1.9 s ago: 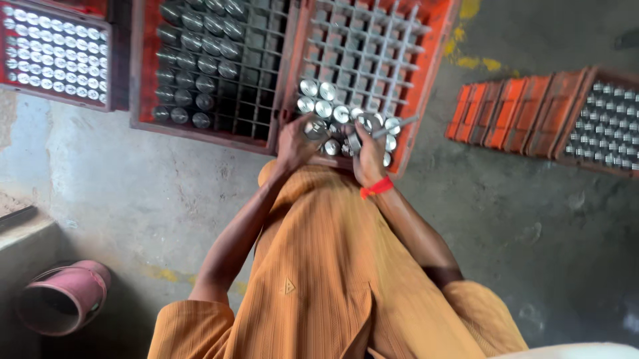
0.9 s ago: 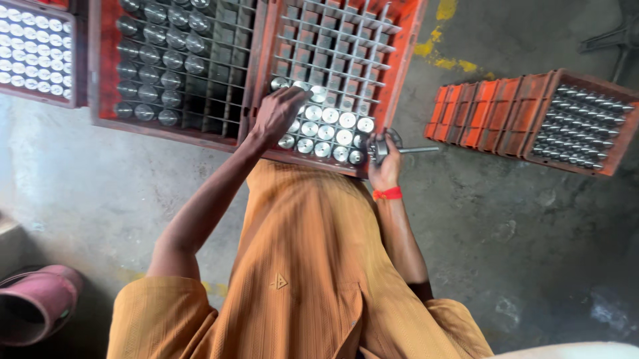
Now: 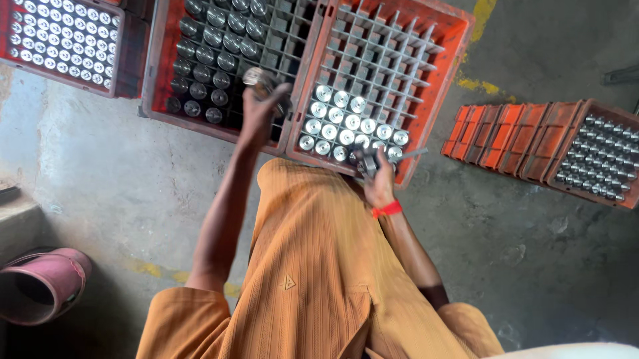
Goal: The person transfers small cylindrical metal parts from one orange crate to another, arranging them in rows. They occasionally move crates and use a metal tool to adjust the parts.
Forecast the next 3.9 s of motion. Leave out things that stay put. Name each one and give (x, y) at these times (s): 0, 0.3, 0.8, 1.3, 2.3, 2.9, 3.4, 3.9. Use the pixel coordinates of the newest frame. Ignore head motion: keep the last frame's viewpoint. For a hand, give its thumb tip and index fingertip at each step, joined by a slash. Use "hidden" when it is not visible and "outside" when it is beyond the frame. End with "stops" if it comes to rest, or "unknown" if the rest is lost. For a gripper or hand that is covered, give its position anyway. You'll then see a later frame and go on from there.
metal gauge tool with rod: (374, 164) (374, 145) (400, 154) (410, 166) (372, 156) (384, 157) (420, 165) (407, 174)
shiny metal cylinder: (257, 80) (343, 157) (364, 162) (375, 111) stops
shiny metal cylinder: (250, 49) (250, 49) (250, 49) (250, 49) (302, 110) (363, 169) (386, 120) (391, 116)
left hand: (283, 94)/(277, 86) (345, 166)/(340, 150) (366, 175)/(366, 154) (341, 119)/(355, 109) (320, 118)/(316, 115) (364, 183)/(360, 166) (369, 130)/(390, 118) (264, 41)/(250, 18)
right hand: (384, 146)/(371, 150) (384, 129)/(365, 138) (409, 140)/(392, 147) (422, 153)/(407, 154) (382, 140)/(369, 143) (386, 141)/(372, 153) (434, 153)/(419, 155) (421, 159)/(407, 159)

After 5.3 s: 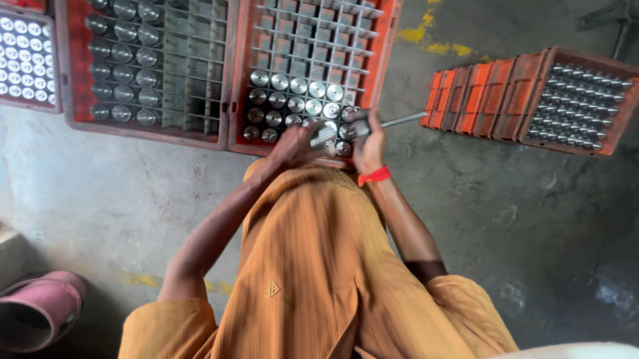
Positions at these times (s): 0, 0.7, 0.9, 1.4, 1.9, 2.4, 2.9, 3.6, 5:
metal gauge tool with rod: (366, 127) (377, 150) (363, 150) (340, 149) (316, 135) (372, 118) (359, 143) (343, 147) (357, 139)
shiny metal cylinder: (323, 136) (355, 95) stops
shiny metal cylinder: outside outside outside (163, 25) (298, 146) (262, 73) (264, 56) stops
shiny metal cylinder: outside outside outside outside outside outside outside outside (284, 60)
left hand: (331, 149)/(328, 125) (200, 34)/(191, 11) (186, 1)/outside (195, 41)/(181, 34) (307, 162)/(302, 149) (274, 99)/(268, 73) (209, 32)/(218, 17) (198, 21)/(178, 7) (252, 58)/(267, 48)
right hand: (376, 109)/(359, 118) (387, 133)/(375, 136) (373, 132)/(361, 137) (348, 131)/(338, 133) (314, 111)/(305, 128) (381, 101)/(368, 107) (370, 126)/(361, 123) (351, 131)/(342, 128) (367, 122)/(359, 123)

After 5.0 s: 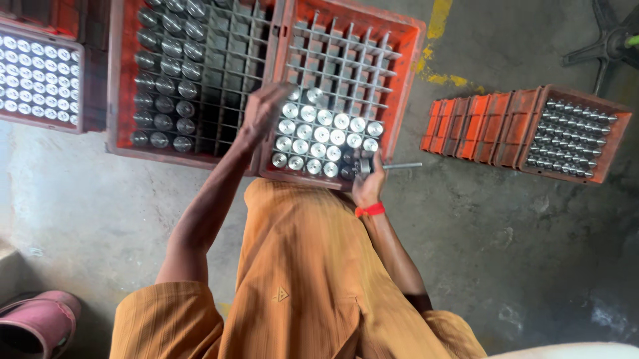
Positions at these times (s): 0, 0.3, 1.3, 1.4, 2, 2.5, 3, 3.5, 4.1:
metal gauge tool with rod: (370, 166) (372, 177) (339, 154) (336, 162) (396, 155) (379, 168) (349, 172) (353, 169) (403, 168)
shiny metal cylinder: outside outside (314, 168) (316, 171) (322, 103) (328, 102) stops
shiny metal cylinder: (185, 127) (185, 127) (185, 127) (185, 127) (185, 127) (185, 127) (162, 119) (331, 177) (337, 108)
left hand: (279, 92)/(293, 84) (231, 8)/outside (318, 175)/(314, 158) (322, 180)/(320, 160) (313, 114)/(326, 95) (201, 133)/(191, 122) (192, 129)/(174, 117) (339, 190)/(333, 176) (330, 119)/(345, 103)
right hand: (380, 151)/(373, 151) (382, 161)/(374, 161) (344, 135)/(332, 146) (339, 140)/(329, 154) (407, 140)/(393, 143) (391, 149)/(376, 153) (349, 153)/(342, 156) (348, 149)/(348, 143) (405, 154)/(406, 148)

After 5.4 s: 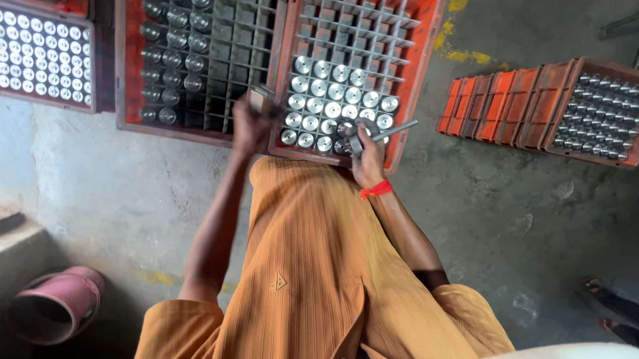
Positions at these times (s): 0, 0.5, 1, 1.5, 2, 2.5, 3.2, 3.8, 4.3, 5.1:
metal gauge tool with rod: (361, 143) (378, 151) (390, 150) (394, 145) (439, 142) (419, 148) (368, 148) (373, 143) (421, 144) (343, 143)
shiny metal cylinder: (262, 100) (354, 158) (369, 157) (374, 153) (368, 92) (375, 80) stops
shiny metal cylinder: (170, 98) (170, 98) (170, 98) (170, 98) (170, 98) (170, 98) (159, 97) (354, 152) (370, 95) (394, 85)
left hand: (274, 114)/(267, 98) (354, 174)/(352, 160) (366, 170)/(366, 156) (368, 168)/(362, 157) (357, 105)/(368, 90) (228, 95)/(225, 80) (183, 100)/(159, 90) (358, 165)/(352, 151) (365, 110)/(371, 87) (180, 125)/(156, 108)
right hand: (362, 126)/(362, 121) (373, 131)/(373, 127) (388, 131)/(385, 127) (391, 130)/(389, 124) (441, 127)/(444, 121) (436, 134)/(423, 133) (371, 129)/(363, 131) (369, 122)/(368, 117) (420, 129)/(421, 122) (349, 124)/(337, 130)

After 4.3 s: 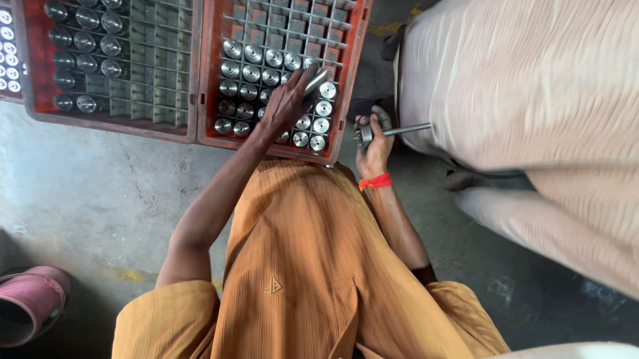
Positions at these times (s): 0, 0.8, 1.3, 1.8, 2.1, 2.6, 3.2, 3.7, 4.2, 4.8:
metal gauge tool with rod: (372, 133) (288, 132) (303, 146) (298, 108) (300, 130) (347, 119) (320, 124) (306, 129) (296, 120) (354, 116)
shiny metal cylinder: (315, 81) (332, 69) stops
shiny metal cylinder: (87, 104) (87, 104) (67, 98) (264, 120) (285, 138) (237, 26) (231, 22) stops
shiny metal cylinder: (64, 81) (64, 81) (64, 81) (64, 81) (64, 81) (64, 81) (64, 81) (97, 68) (281, 128) (258, 39)
left hand: (314, 97)/(317, 73) (117, 115)/(88, 96) (69, 105)/(51, 91) (271, 128)/(267, 113) (295, 158)/(290, 145) (237, 41)/(240, 14) (91, 82)/(65, 63) (134, 71)/(123, 67) (283, 137)/(281, 123) (257, 50)/(263, 26)
right hand: (371, 117)/(372, 109) (293, 112)/(282, 118) (304, 124)/(296, 128) (294, 89)/(295, 84) (294, 107)/(293, 101) (346, 102)/(348, 97) (317, 109)/(316, 105) (301, 112)/(301, 106) (293, 96)/(294, 92) (355, 98)/(358, 92)

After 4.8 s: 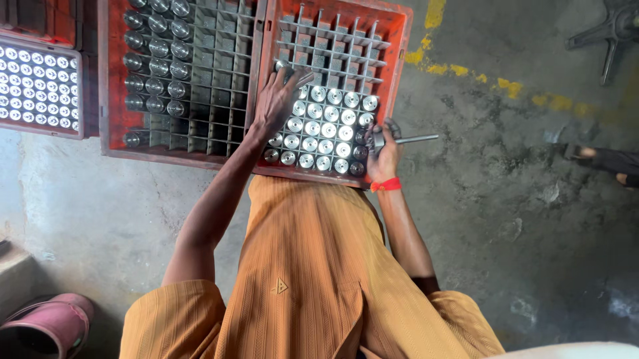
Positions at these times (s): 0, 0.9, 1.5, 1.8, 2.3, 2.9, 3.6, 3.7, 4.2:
metal gauge tool with rod: (383, 142) (344, 146) (330, 139) (334, 153) (392, 138) (365, 152) (327, 144) (321, 136) (337, 139)
shiny metal cylinder: (133, 140) (134, 135) (287, 146) (320, 161) (316, 95) (324, 73) stops
shiny metal cylinder: (176, 109) (176, 109) (176, 109) (176, 109) (176, 109) (177, 106) (223, 117) (261, 131) (308, 150)
left hand: (296, 87)/(303, 67) (147, 133)/(130, 132) (296, 151)/(287, 139) (325, 175)/(319, 161) (318, 107)/(315, 86) (203, 112)/(196, 97) (250, 118)/(246, 114) (278, 134)/(270, 124) (313, 160)/(310, 142)
right hand: (384, 126)/(386, 120) (342, 133)/(343, 129) (324, 124)/(324, 119) (329, 133)/(330, 130) (390, 122)/(392, 120) (363, 137)/(364, 134) (322, 132)/(321, 125) (316, 123)/(316, 116) (335, 122)/(337, 118)

